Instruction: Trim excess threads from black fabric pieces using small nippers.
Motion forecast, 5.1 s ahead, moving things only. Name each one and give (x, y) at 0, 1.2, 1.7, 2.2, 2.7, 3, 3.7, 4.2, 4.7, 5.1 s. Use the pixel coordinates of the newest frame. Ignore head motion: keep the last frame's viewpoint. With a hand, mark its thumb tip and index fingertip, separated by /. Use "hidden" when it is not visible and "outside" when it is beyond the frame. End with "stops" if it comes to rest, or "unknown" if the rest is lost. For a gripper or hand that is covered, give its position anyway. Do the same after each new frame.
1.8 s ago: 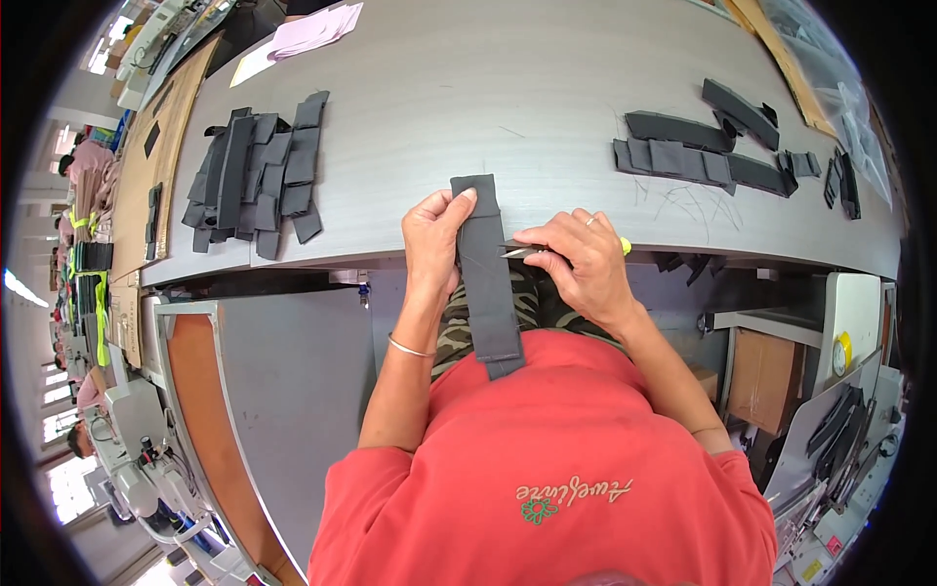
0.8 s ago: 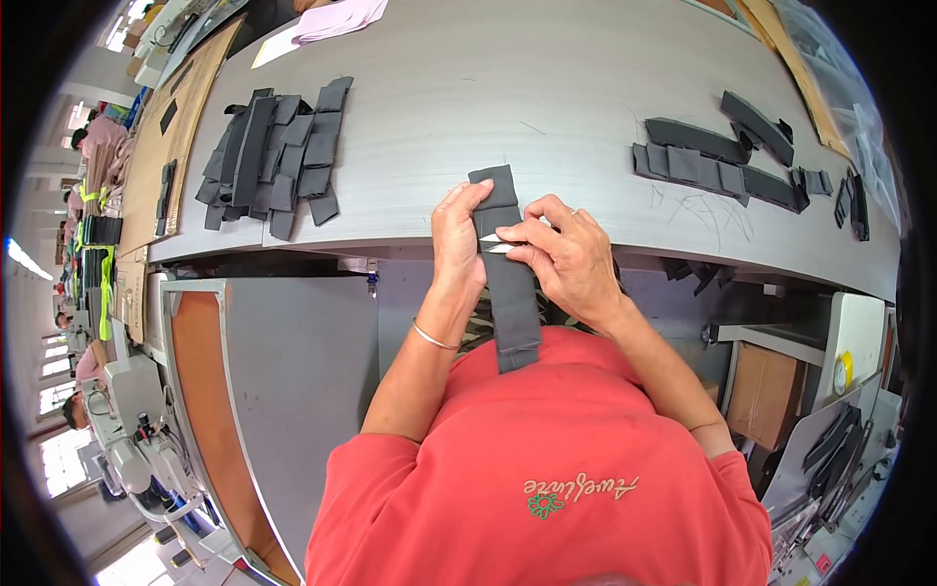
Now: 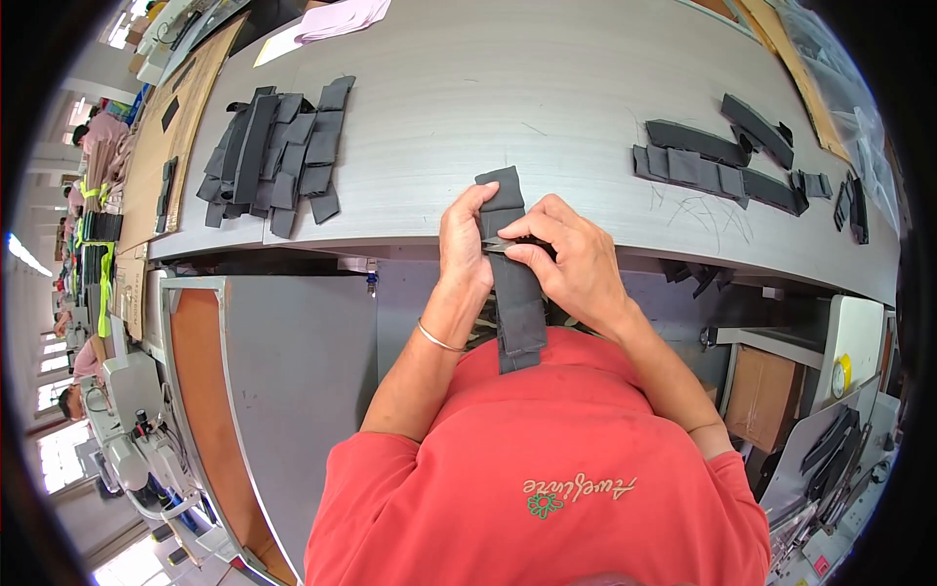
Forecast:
black sewn fabric strip: (512, 272) (521, 274) (525, 272) (528, 279) (517, 272) (517, 277) (508, 270) (548, 231) (559, 213) (559, 208)
thread nippers with neon yellow cord: (518, 243) (522, 233) (541, 233) (553, 244) (563, 240) (538, 248) (546, 235) (577, 241) (615, 208) (618, 204)
left hand: (486, 181)/(487, 195) (492, 186)/(499, 195) (501, 187)/(499, 198) (503, 191)/(508, 199) (481, 177)/(491, 186) (481, 184)/(488, 195) (475, 180)/(481, 187) (546, 147)/(553, 138) unknown
right hand: (516, 250)/(515, 237) (513, 242)/(516, 225) (519, 242)/(516, 223) (536, 251)/(524, 232) (548, 247)/(542, 225) (528, 255)/(525, 238) (529, 262)/(542, 199) (544, 256)/(545, 239) (586, 216)/(595, 204) (585, 220)/(587, 196)

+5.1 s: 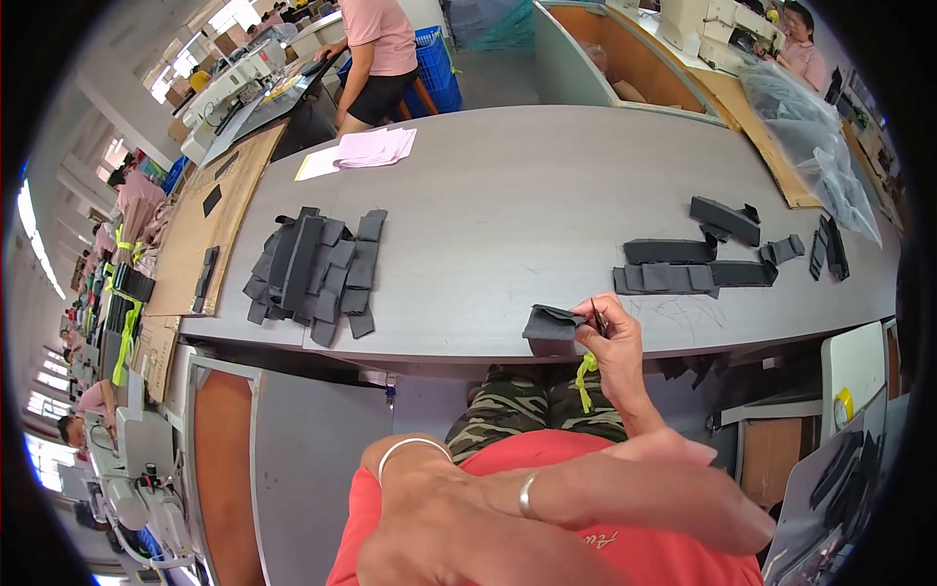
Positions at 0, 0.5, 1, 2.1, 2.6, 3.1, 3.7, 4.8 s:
black sewn fabric strip: (552, 328) (552, 317) (553, 304) (548, 280) (540, 287) stops
thread nippers with neon yellow cord: (599, 319) (596, 315) (593, 313) (591, 301) (586, 305) (612, 290) (594, 312) (583, 313)
left hand: outside outside (349, 325)/(390, 360) (548, 279)/(528, 258) (536, 283)/(520, 267) (545, 295)/(521, 262) (547, 301)/(517, 264) (535, 292)/(513, 265)
right hand: (573, 336)/(573, 317) (570, 327)/(569, 310) (569, 319)/(561, 305) (578, 306)/(571, 278) (571, 306)/(562, 285) (599, 296)/(595, 279) (592, 316)/(590, 306) (583, 313)/(577, 306)

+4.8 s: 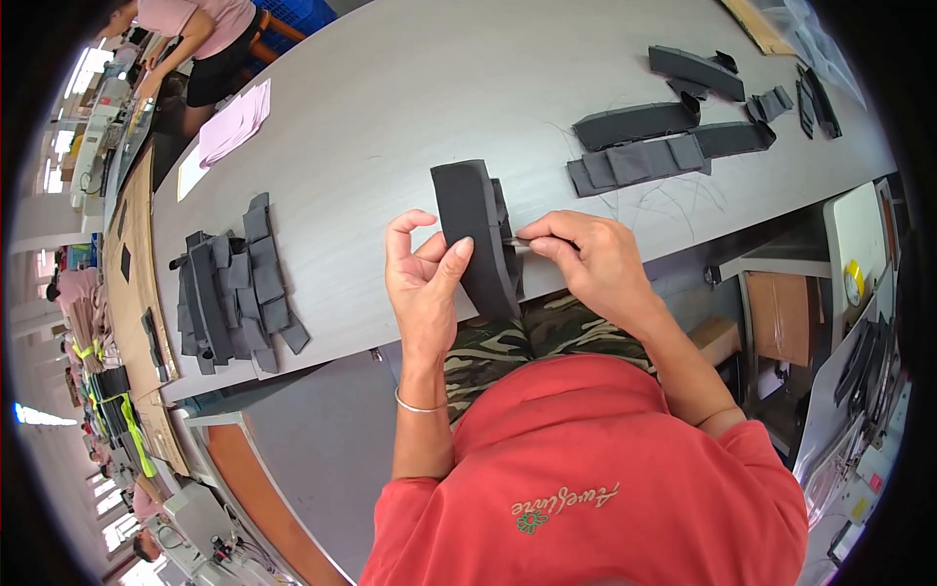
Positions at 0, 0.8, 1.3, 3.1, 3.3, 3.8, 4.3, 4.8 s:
black sewn fabric strip: (477, 234) (495, 278) (504, 264) (496, 246) (498, 240) (507, 238) (496, 237) (464, 225)
thread nippers with neon yellow cord: (542, 242) (564, 220) (564, 232) (548, 265) (535, 264) (537, 258) (548, 254) (524, 276)
left hand: (467, 241)/(427, 211) (462, 246)/(456, 244) (504, 265)/(478, 219) (501, 279)/(485, 208) (504, 279)/(475, 205) (508, 277)/(479, 202) (498, 272)/(469, 197) (470, 253)/(439, 189)
right hand: (542, 241)/(532, 233) (563, 228)/(549, 207) (560, 241)/(547, 221) (547, 274)/(543, 259) (539, 269)/(538, 258) (535, 259)/(537, 251) (535, 263)/(527, 254) (519, 284)/(521, 273)

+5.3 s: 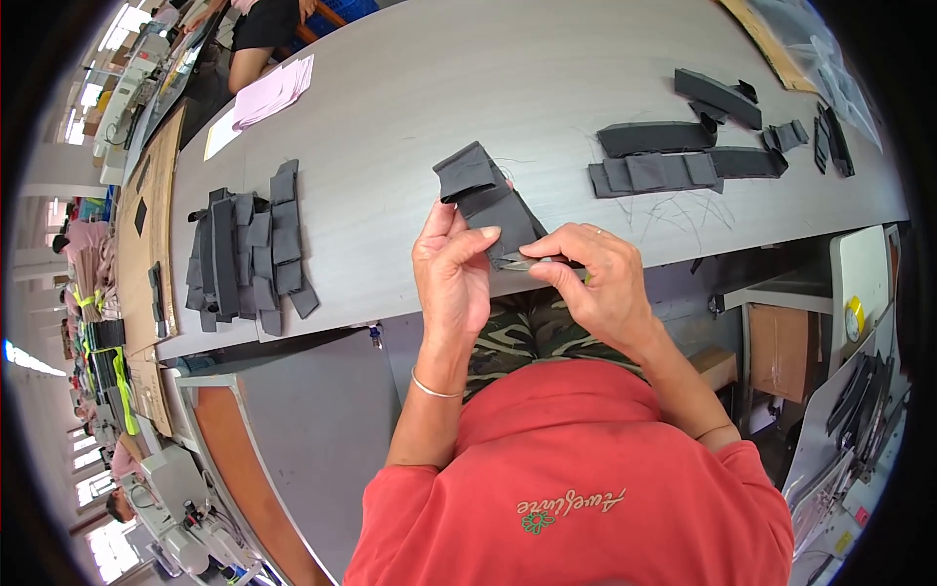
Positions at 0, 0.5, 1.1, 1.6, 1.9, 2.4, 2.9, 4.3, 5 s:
black sewn fabric strip: (492, 207) (492, 217) (501, 217) (503, 218) (504, 220) (498, 234) (468, 241) (496, 236) (510, 255)
thread nippers with neon yellow cord: (539, 261) (565, 233) (566, 218) (564, 218) (587, 194) (576, 206) (620, 214) (550, 218) (568, 174)
left hand: (492, 232)/(475, 171) (489, 244)/(482, 180) (498, 248)/(488, 178) (500, 249)/(497, 181) (495, 251)/(495, 183) (481, 262)/(492, 196) (423, 244)/(454, 226) (502, 238)/(499, 235) (484, 217)/(497, 229)
right hand: (534, 267)/(535, 257) (554, 241)/(558, 229) (561, 222)/(565, 211) (567, 220)/(565, 211) (570, 202)/(571, 187) (554, 207)/(557, 205) (583, 219)/(588, 178) (526, 221)/(525, 218) (533, 188)/(526, 174)

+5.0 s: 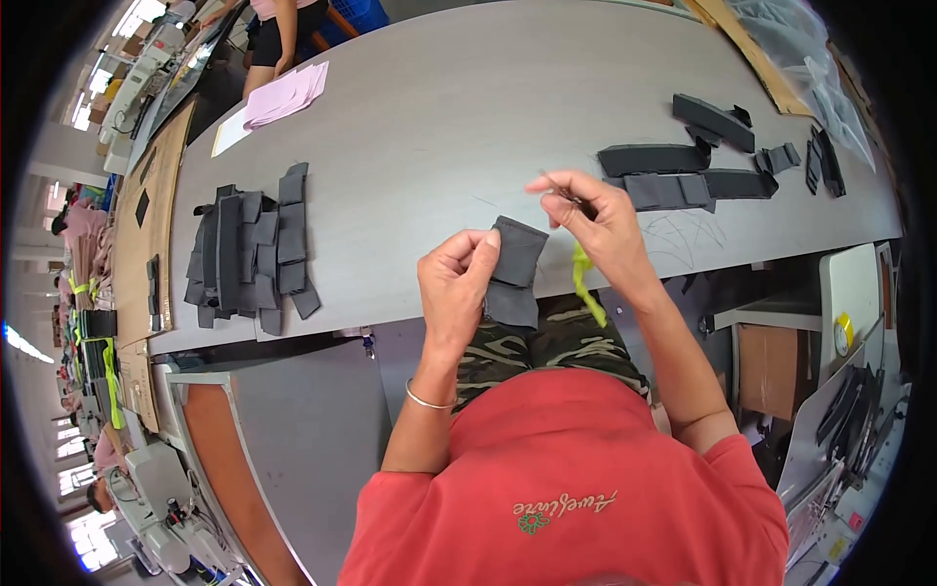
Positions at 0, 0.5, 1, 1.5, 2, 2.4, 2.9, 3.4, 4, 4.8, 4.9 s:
black sewn fabric strip: (512, 271) (513, 276) (515, 275) (507, 270) (513, 261) (511, 261) (509, 264) (514, 240) (500, 240) (506, 249) (508, 250)
thread nippers with neon yellow cord: (571, 196) (554, 231) (549, 232) (565, 228) (554, 227) (554, 224) (548, 228) (583, 226) (562, 266) (540, 277) (535, 280)
left hand: (490, 234)/(501, 246) (490, 234)/(503, 249) (492, 235)/(504, 250) (478, 228)/(490, 250) (490, 226)/(496, 248) (495, 228)/(497, 251) (493, 231)/(495, 254) (516, 264)/(499, 246) (487, 265)/(476, 264) (500, 272)/(488, 270) (500, 272)/(489, 270)
right hand: (538, 208)/(532, 195) (560, 233)/(547, 216) (555, 231)/(539, 219) (564, 230)/(562, 219) (556, 232)/(553, 215) (552, 232)/(551, 214) (559, 236)/(551, 220) (575, 232)/(563, 213) (561, 272)/(553, 258) (548, 278)/(538, 269) (544, 279)/(535, 270)

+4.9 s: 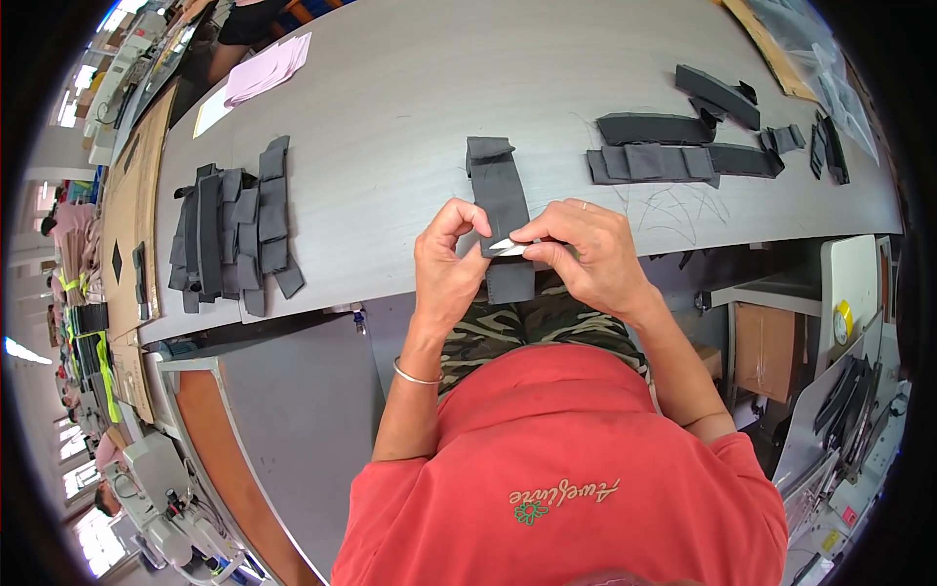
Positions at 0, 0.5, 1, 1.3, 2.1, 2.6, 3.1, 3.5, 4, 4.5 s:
black sewn fabric strip: (501, 214) (490, 215) (484, 205) (490, 208) (498, 212) (504, 212) (508, 216) (508, 218) (496, 206) (510, 213)
thread nippers with neon yellow cord: (530, 246) (561, 253) (544, 261) (558, 213) (560, 211) (527, 221) (555, 184) (570, 145) (567, 202) (534, 206)
left hand: (492, 238)/(480, 235) (488, 230)/(476, 222) (480, 216)/(482, 197) (494, 227)/(490, 208) (503, 235)/(504, 218) (511, 241)/(514, 230) (514, 244)/(512, 233) (506, 256)/(509, 233) (507, 240)/(506, 217) (519, 259)/(515, 226)
right hand: (539, 244)/(529, 235) (529, 254)/(526, 245) (531, 264)/(518, 250) (549, 220)/(537, 206) (550, 213)/(545, 202) (530, 219)/(525, 208) (547, 188)/(539, 173) (548, 144)/(537, 152) (529, 193)/(532, 202) (512, 212)/(520, 175)

